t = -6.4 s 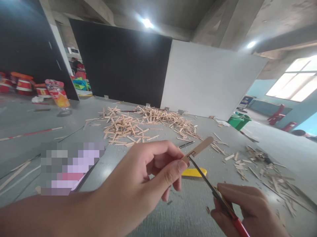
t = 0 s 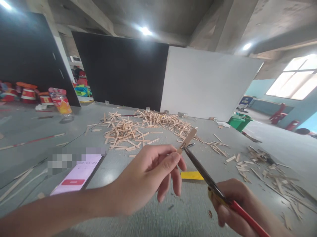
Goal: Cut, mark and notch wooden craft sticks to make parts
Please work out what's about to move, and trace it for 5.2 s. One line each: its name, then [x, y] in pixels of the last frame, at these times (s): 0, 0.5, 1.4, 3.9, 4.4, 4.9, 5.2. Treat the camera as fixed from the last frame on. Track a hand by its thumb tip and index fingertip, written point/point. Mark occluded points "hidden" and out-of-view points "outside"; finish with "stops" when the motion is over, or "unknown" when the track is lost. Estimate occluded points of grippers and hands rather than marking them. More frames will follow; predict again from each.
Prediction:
wooden craft stick: [180, 151] [182, 154] [182, 156] [165, 169] [170, 159] [177, 159] [184, 186]
scissors with red and yellow handles: [218, 195] [215, 191] [215, 190] hidden [211, 190] [212, 168] [210, 159]
left hand: [184, 151]/[183, 175] [185, 158]/[192, 170] [185, 157]/[185, 179] [182, 148]/[176, 170] [177, 152]/[183, 160] [184, 159]/[184, 166] [193, 177]/[195, 192]

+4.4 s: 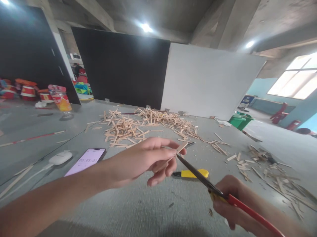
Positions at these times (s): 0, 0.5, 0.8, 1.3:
wooden craft stick: [171, 157] [178, 156] [185, 184] [187, 203]
scissors with red and yellow handles: [212, 188] [213, 166] [212, 158] [207, 162]
left hand: [179, 150]/[184, 158] [185, 157]/[185, 165] [195, 175]/[196, 190] [196, 192]/[195, 204]
right hand: [208, 202]/[217, 205] [210, 176]/[212, 190] [202, 167]/[202, 186] [192, 175]/[205, 202]

